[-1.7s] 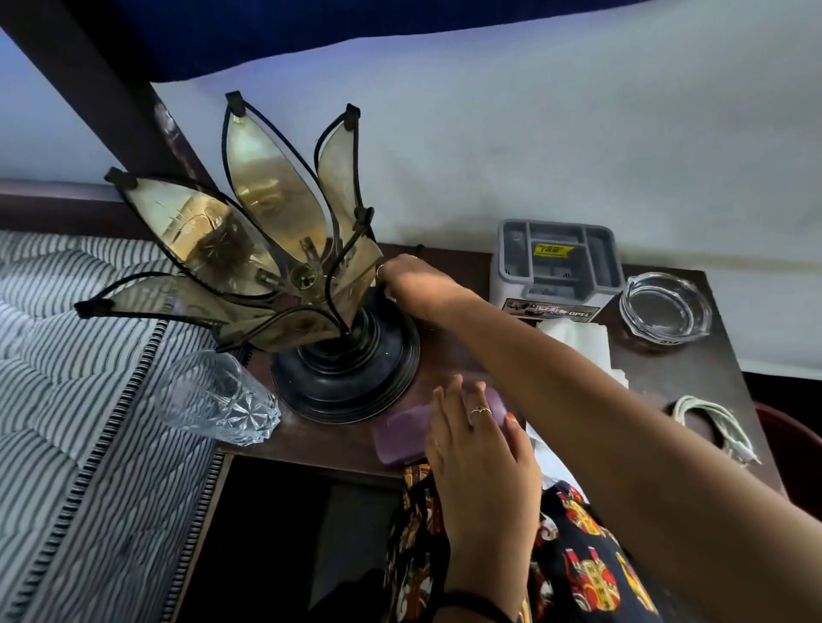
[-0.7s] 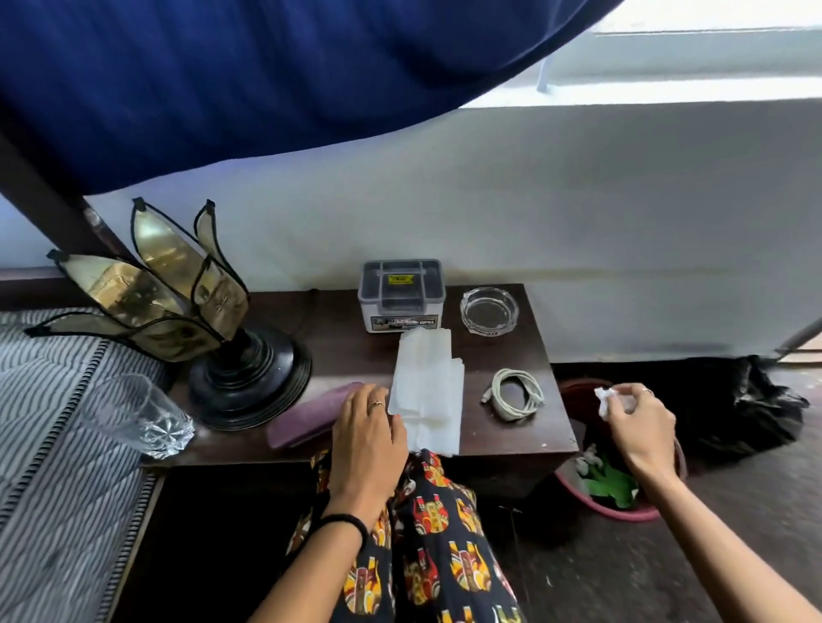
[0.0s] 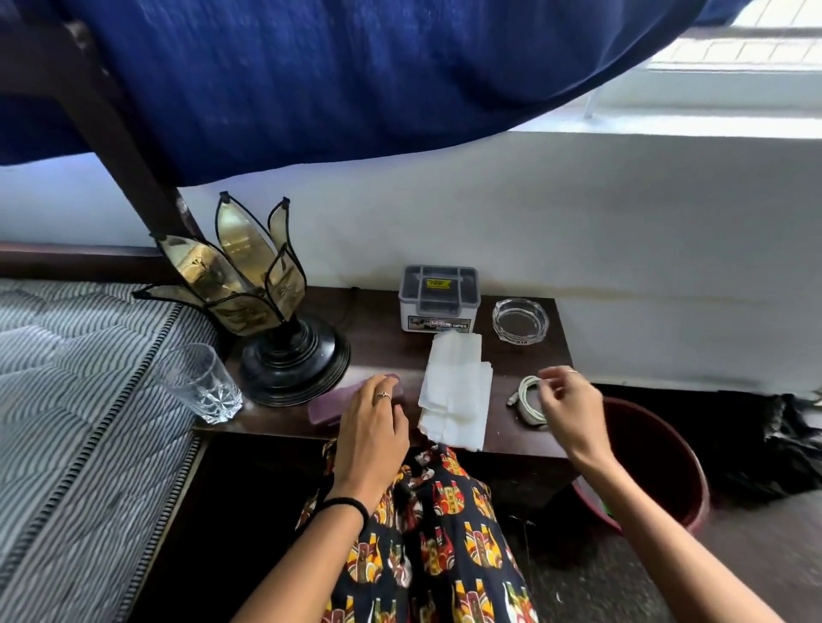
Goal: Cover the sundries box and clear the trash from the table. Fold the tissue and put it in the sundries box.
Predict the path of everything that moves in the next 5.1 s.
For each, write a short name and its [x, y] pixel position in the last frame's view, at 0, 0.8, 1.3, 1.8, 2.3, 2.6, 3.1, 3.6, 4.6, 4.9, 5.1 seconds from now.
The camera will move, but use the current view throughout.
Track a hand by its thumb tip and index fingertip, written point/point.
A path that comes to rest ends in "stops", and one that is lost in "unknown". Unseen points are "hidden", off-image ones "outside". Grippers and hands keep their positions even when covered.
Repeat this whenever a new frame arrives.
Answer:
crumpled white tissue: [619, 450] [605, 482] stops
white paper napkin: [451, 375] [448, 368] [475, 388] [495, 399] [481, 369] [462, 350] [497, 247] [488, 250] [478, 267] stops
white paper napkin: [460, 426] [460, 426] [460, 426] [460, 426] [460, 426] [460, 426] [460, 426] [460, 426] [459, 402] stops
left hand: [398, 404]/[396, 381] [404, 398]/[403, 375] [429, 370]/[423, 364] [428, 403]/[440, 397] [429, 400]/[432, 383] [425, 372]/[423, 342] [406, 390]/[411, 367] [409, 389]/[412, 364] [424, 393]/[429, 375] [436, 397]/[436, 380] [439, 392]/[437, 378]
right hand: [541, 383]/[538, 378] [467, 399]/[467, 396] [507, 361]/[504, 348] [540, 400]/[545, 395] [563, 329]/[522, 338] [480, 337]/[484, 342] [507, 241]/[515, 232] [505, 242]/[520, 196] [487, 388]/[488, 383] [477, 415]/[487, 412] [469, 413]/[477, 412]

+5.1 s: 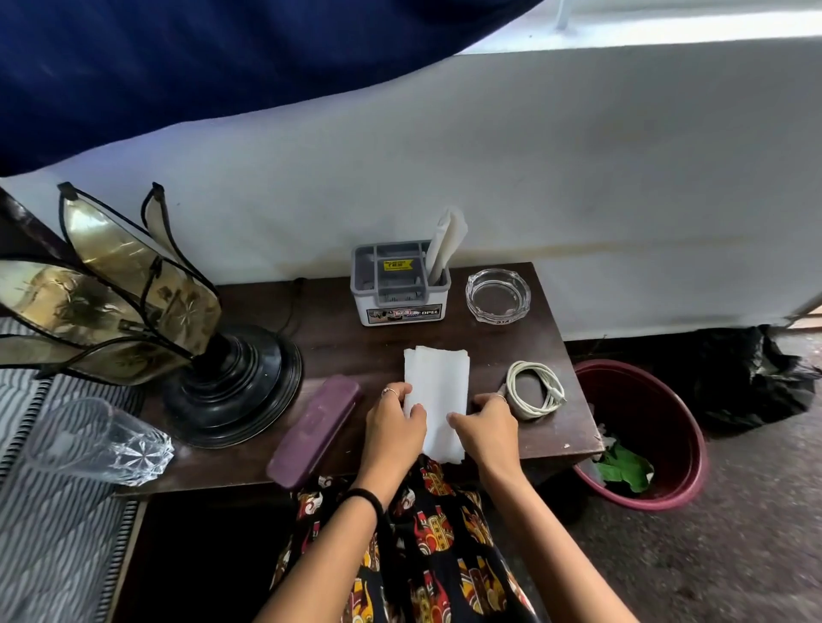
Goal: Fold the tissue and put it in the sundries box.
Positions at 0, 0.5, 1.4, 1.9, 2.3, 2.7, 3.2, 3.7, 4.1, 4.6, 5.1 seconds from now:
white paper napkin: [437, 399] [447, 376] [452, 384] [445, 395] [405, 373] [395, 247] [365, 229] [351, 243] [361, 248] stops
purple glasses case: [313, 430] [313, 430] [313, 430] [313, 430] [313, 430] [313, 430] [313, 430] [313, 430] [313, 430] [313, 422] [345, 403]
left hand: [416, 402]/[411, 382] [425, 354]/[409, 360] [400, 409]/[385, 370] [362, 401]/[373, 404] [356, 397]/[334, 370] [314, 409]/[304, 387] [324, 421]/[313, 391] [332, 423]/[319, 388] [326, 423]/[312, 389] [322, 440]/[285, 406] [340, 420]/[335, 404]
right hand: [453, 420]/[462, 413] [461, 373]/[459, 369] [512, 384]/[502, 361] [526, 384]/[491, 385] [416, 366]/[414, 355] [400, 234]/[427, 180] [373, 218]/[375, 161] [357, 246]/[357, 196] [345, 259]/[354, 199] [362, 400]/[374, 379] [395, 405]/[378, 362]

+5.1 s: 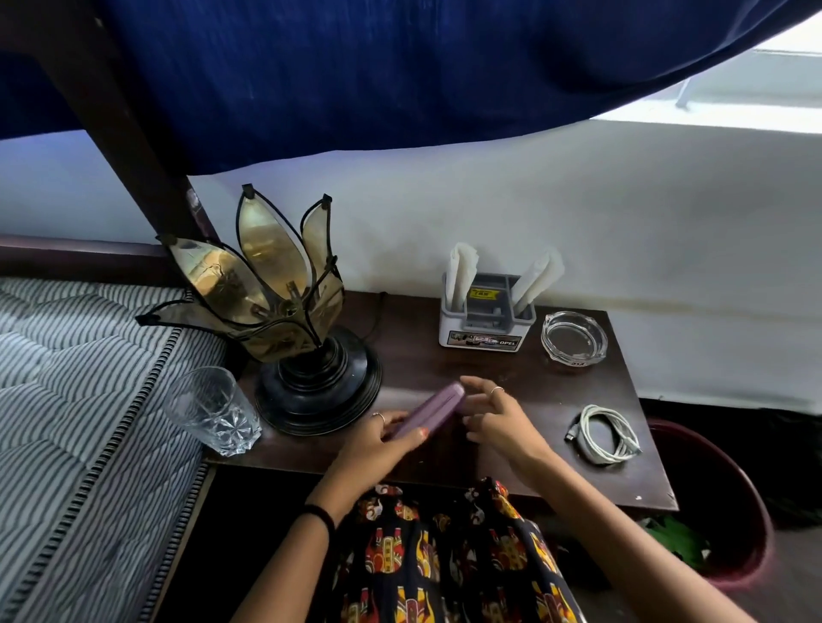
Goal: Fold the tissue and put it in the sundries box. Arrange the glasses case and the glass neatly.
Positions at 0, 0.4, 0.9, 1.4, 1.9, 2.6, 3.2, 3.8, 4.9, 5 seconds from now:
purple glasses case: [428, 414] [468, 401] [468, 382] stops
clear drinking glass: [216, 411] [216, 411] [216, 411] [216, 411] [216, 411] [206, 414] [317, 457] [607, 349] [586, 317] [584, 318]
left hand: [425, 429]/[416, 414] [437, 365]/[440, 385] [457, 402]/[432, 364] [450, 398]/[420, 347] [337, 448]/[333, 429] [284, 493]/[282, 448] [288, 500]/[290, 445] [398, 441]/[385, 440] [424, 442]/[393, 443] [422, 442]/[390, 440]
right hand: [474, 425]/[459, 382] [506, 402]/[505, 376] [507, 380]/[509, 361] [504, 383]/[513, 361] [406, 409]/[394, 399] [177, 439]/[193, 356] [298, 497]/[286, 412] [585, 362]/[620, 297] [564, 312]/[594, 272] [561, 311]/[596, 271]

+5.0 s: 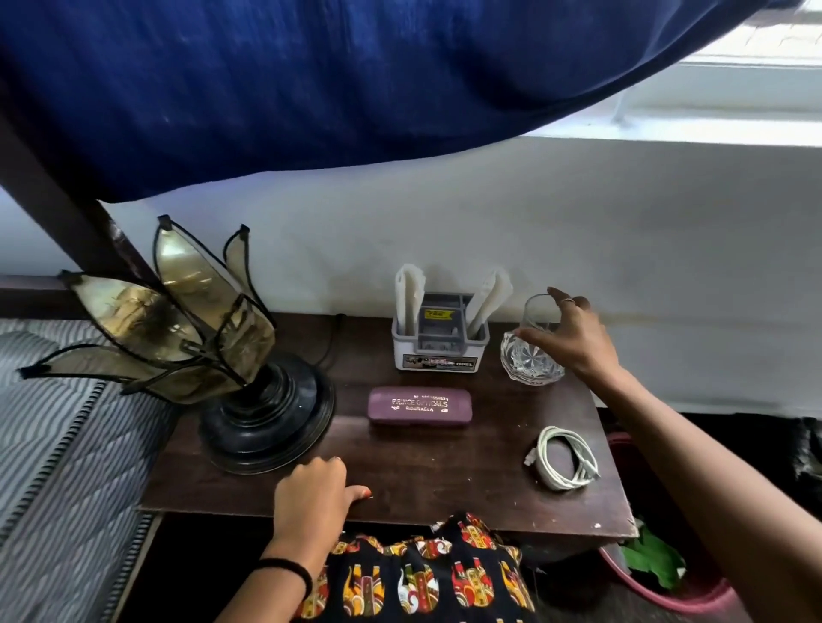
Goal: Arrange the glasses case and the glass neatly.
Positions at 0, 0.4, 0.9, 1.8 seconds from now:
lotus-shaped table lamp: [216, 367] [216, 367] [226, 369] [272, 319]
left hand: [374, 476]/[340, 475] [250, 446]/[226, 465] [254, 388]/[247, 378] [287, 336]/[273, 328]
right hand: [515, 332]/[551, 288] [423, 399]/[433, 351] [271, 494]/[279, 425] [304, 435]/[308, 376]

